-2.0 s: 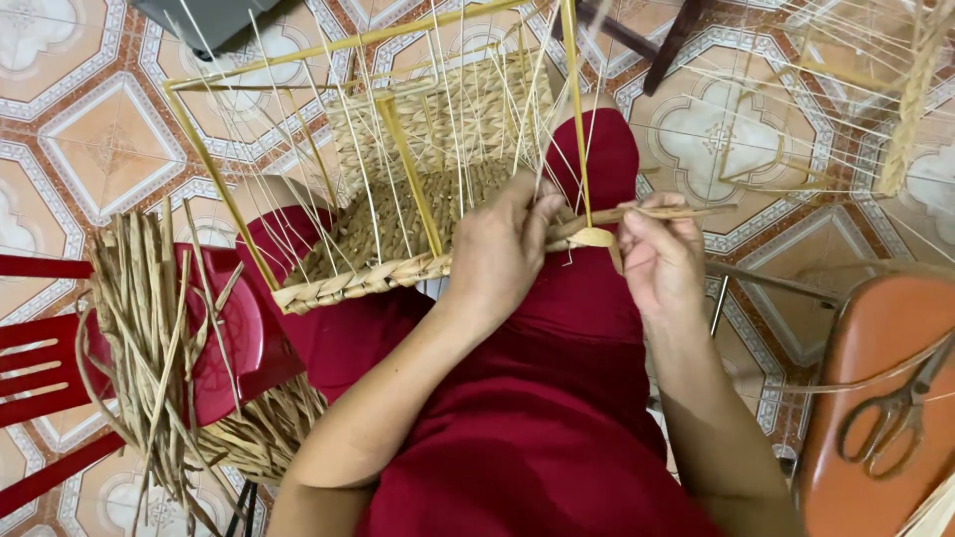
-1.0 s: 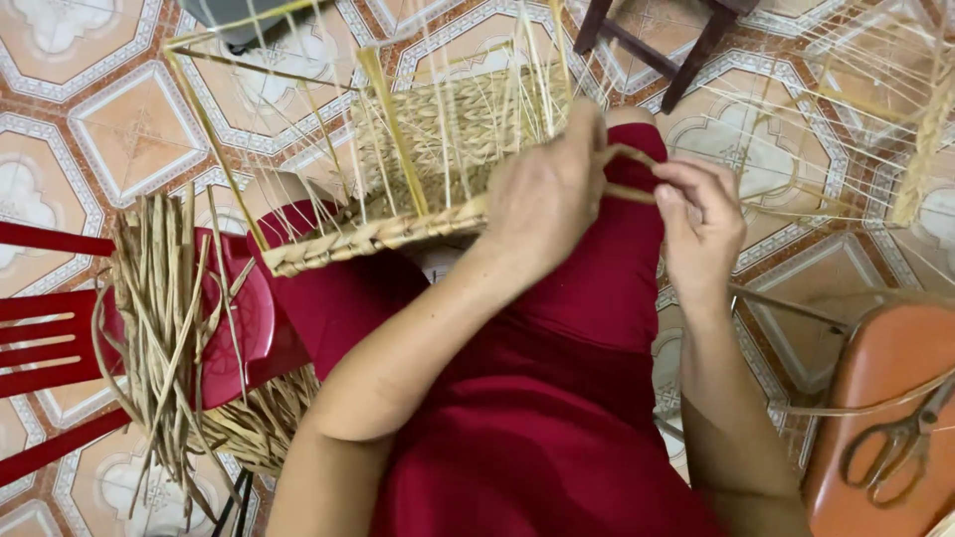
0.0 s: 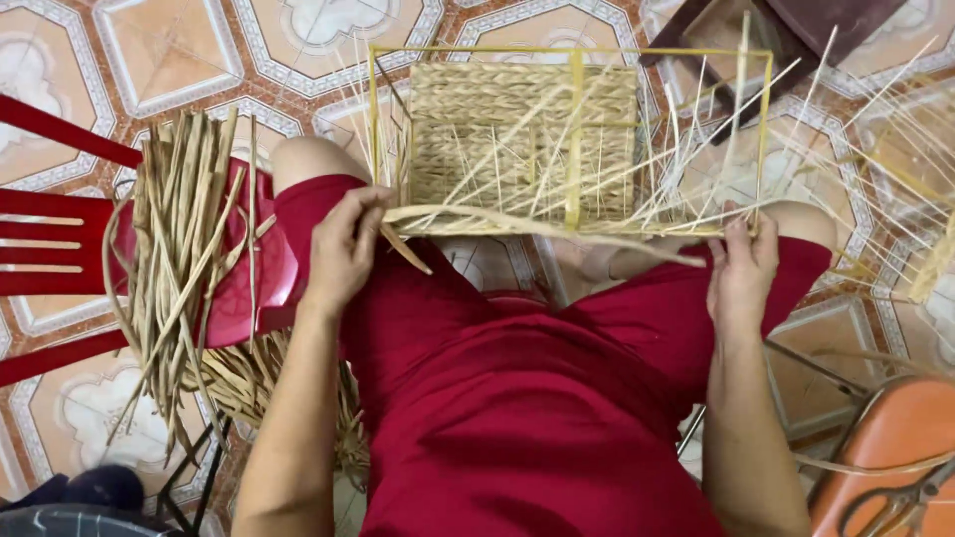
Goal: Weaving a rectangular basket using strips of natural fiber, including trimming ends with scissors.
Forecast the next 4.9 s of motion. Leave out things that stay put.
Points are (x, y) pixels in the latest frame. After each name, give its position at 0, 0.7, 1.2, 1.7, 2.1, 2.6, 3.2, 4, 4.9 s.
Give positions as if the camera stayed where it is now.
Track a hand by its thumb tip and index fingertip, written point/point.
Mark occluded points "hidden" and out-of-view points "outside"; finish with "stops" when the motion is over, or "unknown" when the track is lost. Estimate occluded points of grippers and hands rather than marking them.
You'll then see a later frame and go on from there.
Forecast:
rectangular woven basket with wire frame: (552, 149) (538, 172) (533, 162) (531, 159) (529, 161) (528, 162) (526, 165) (541, 161) (531, 168)
flat dried fiber strip: (545, 231) (516, 260) (523, 207) (540, 283) (482, 223) (501, 190) (463, 279) (437, 251) (454, 266)
left hand: (378, 205)/(384, 187) (387, 236)/(389, 214) (381, 218)/(386, 210) (381, 228)/(384, 218) (398, 217)/(395, 209) (395, 213)/(401, 211) (393, 213)/(394, 208) (399, 214)/(400, 215) (413, 201)/(417, 207)
right hand: (742, 220)/(743, 206) (723, 260)/(750, 237) (481, 299)/(458, 273) (411, 211)/(409, 202) (419, 236)/(402, 228) (431, 248)/(429, 232) (496, 327)/(492, 304) (445, 232)/(430, 209) (454, 239)/(466, 239)

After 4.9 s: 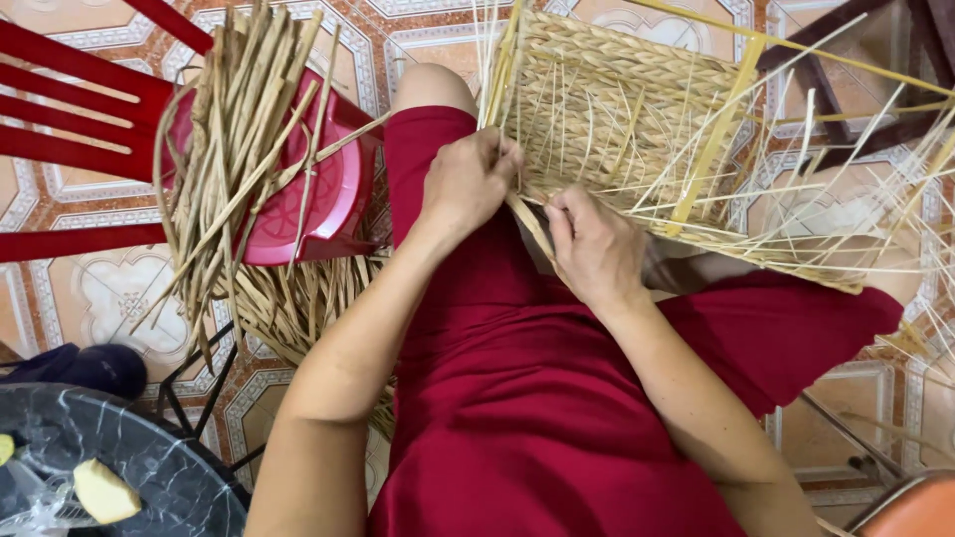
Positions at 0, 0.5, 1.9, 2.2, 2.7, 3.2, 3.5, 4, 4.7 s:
rectangular woven basket with wire frame: (657, 146) (655, 144) (645, 137) (652, 117) (680, 125) (660, 135) (656, 130) stops
dark metal scissors: hidden hidden outside outside outside (829, 497) (754, 394) (580, 290) (577, 261)
flat dried fiber strip: (533, 231) (565, 266) stops
left hand: (514, 151)/(514, 158) (495, 207)/(479, 201) (484, 208)/(483, 203) (487, 197)/(483, 194) (503, 193)/(504, 178) (514, 191)/(484, 188) (494, 185)/(483, 187) (478, 198)/(471, 200) (487, 208)/(481, 213)
right hand: (548, 203)/(561, 207) (557, 206)/(565, 201) outside outside outside outside/(952, 523) (751, 441)/(790, 379) (566, 320)/(555, 257) (569, 283)/(555, 228)

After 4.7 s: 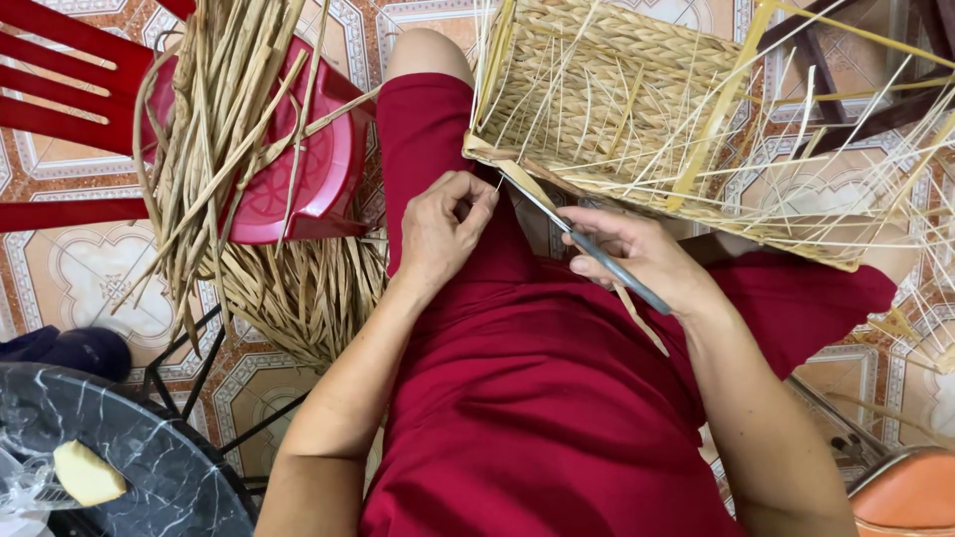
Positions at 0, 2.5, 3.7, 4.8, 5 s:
flat dried fiber strip: (619, 291) (619, 291) (619, 291) (619, 291) (545, 217)
long dried fiber strip: hidden hidden (248, 150) (706, 293) (796, 321)
left hand: (492, 194)/(486, 199) (195, 203)/(195, 222) (216, 37)/(222, 45) (510, 162)/(507, 142) (515, 163)/(513, 149)
right hand: (575, 269)/(560, 215) (858, 261)/(848, 251) (620, 260)/(622, 215) unknown

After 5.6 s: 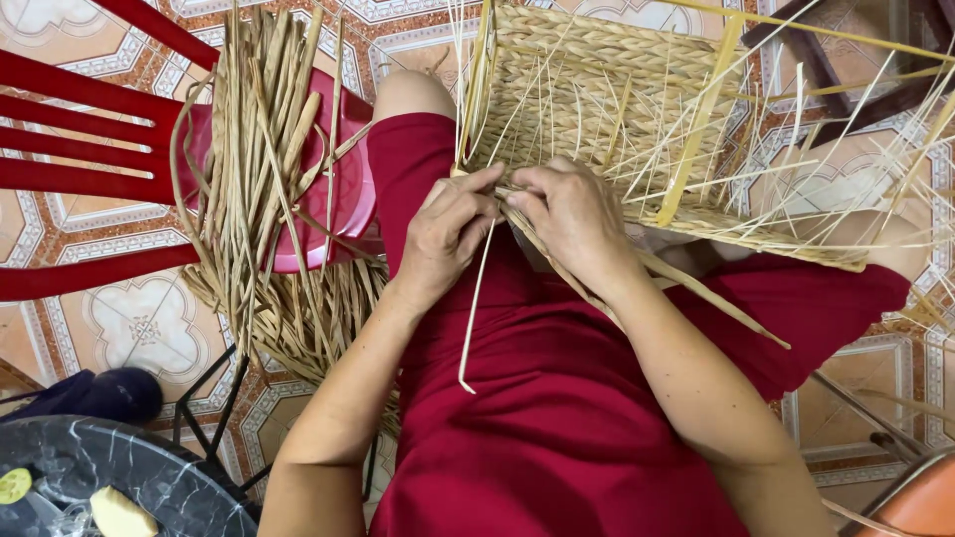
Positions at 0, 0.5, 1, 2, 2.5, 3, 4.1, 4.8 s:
flat dried fiber strip: (564, 272) (524, 230) (628, 207) (559, 82) (711, 100) (669, 225) (527, 261) (548, 300)
long dried fiber strip: (686, 280) (691, 308) (569, 220) (599, 310) (599, 310) (537, 222) (730, 156) (724, 256)
left hand: (495, 213)/(489, 208) (503, 183)/(491, 170) (527, 203)/(531, 185) (517, 184)/(516, 172) (529, 180)/(523, 180) (526, 173)/(522, 163) (537, 177)/(522, 171) (540, 196)/(538, 183)
right hand: (511, 201)/(517, 177) (540, 231)/(549, 218) (585, 196)/(585, 183) (528, 176)/(518, 167) (562, 189)/(571, 175) (541, 244)/(555, 215) (543, 294)/(551, 293) (544, 146)/(536, 151)

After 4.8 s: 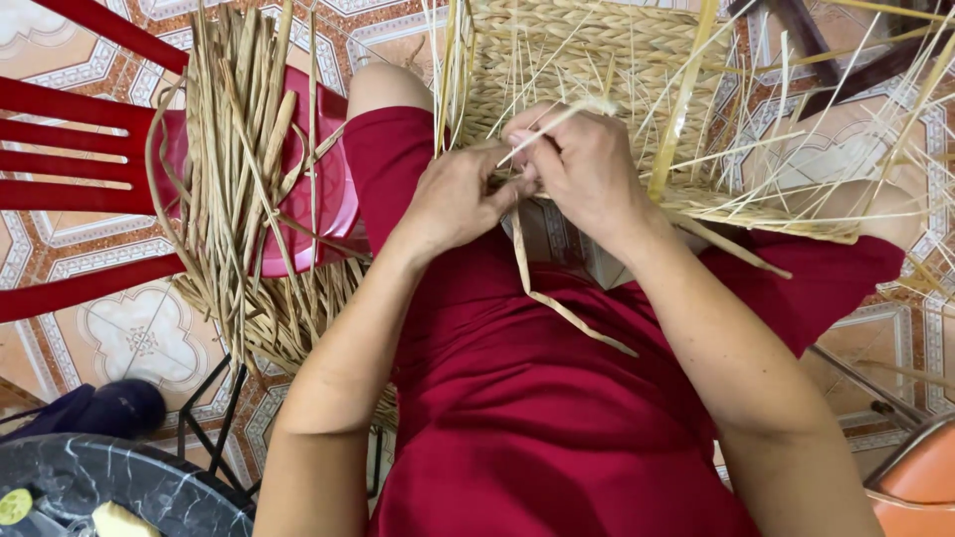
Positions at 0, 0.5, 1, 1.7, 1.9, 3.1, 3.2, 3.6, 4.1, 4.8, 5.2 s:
rectangular woven basket with wire frame: (634, 107) (629, 104) (630, 104) (628, 102) (631, 101) (641, 109) (642, 108) (642, 101) (624, 108) (602, 108) (609, 101)
flat dried fiber strip: (537, 295) (537, 295) (537, 295) (523, 242) (557, 207) (605, 102) hidden hidden hidden (685, 216) (685, 216)
long dried fiber strip: (709, 236) (734, 284) (689, 283) (607, 252) stops
left hand: (526, 185)/(524, 172) (528, 169)/(529, 162) (525, 181)/(490, 157) (530, 167)/(524, 160) (530, 165)/(529, 160) (547, 167)/(541, 167) (551, 174)/(546, 170) (573, 178)/(570, 167) (567, 165)/(564, 172) (252, 223)/(226, 197) (207, 135)/(231, 140)
right hand: (526, 133)/(519, 138) (559, 192)/(569, 190) (554, 193)/(558, 180) (529, 263)/(542, 243) (579, 234)/(585, 229) (602, 179)/(606, 165) (583, 182)/(580, 175) (588, 182)/(599, 161) (621, 213)/(625, 196) (695, 248)/(688, 235) (654, 259)/(643, 244)

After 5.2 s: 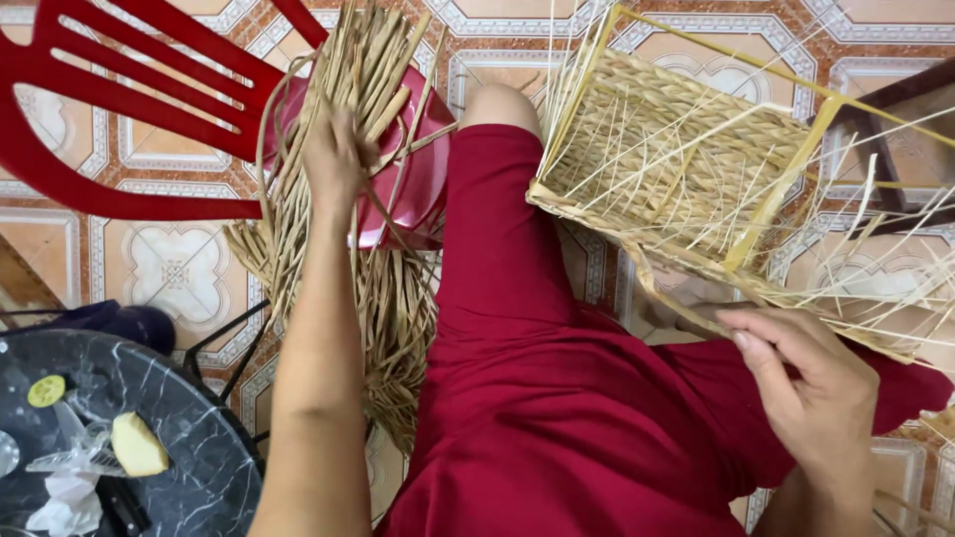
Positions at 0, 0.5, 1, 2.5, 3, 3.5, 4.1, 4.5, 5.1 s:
rectangular woven basket with wire frame: (709, 176) (709, 176) (709, 176) (753, 185) stops
thin dried fiber stalk: (410, 142) (413, 125) (596, 261) hidden (916, 375) (900, 370) (908, 352) (823, 275) (869, 291)
left hand: (342, 109)/(357, 118) (420, 126)/(406, 121) (541, 299)/(539, 291) (673, 255)/(682, 233) (660, 264)/(659, 254) (665, 244)/(660, 239) (684, 250)/(676, 246) (682, 245)/(681, 237) (691, 241)/(689, 242)
right hand: (742, 331)/(735, 315) (656, 355)/(651, 334) (633, 237)/(627, 192) unknown

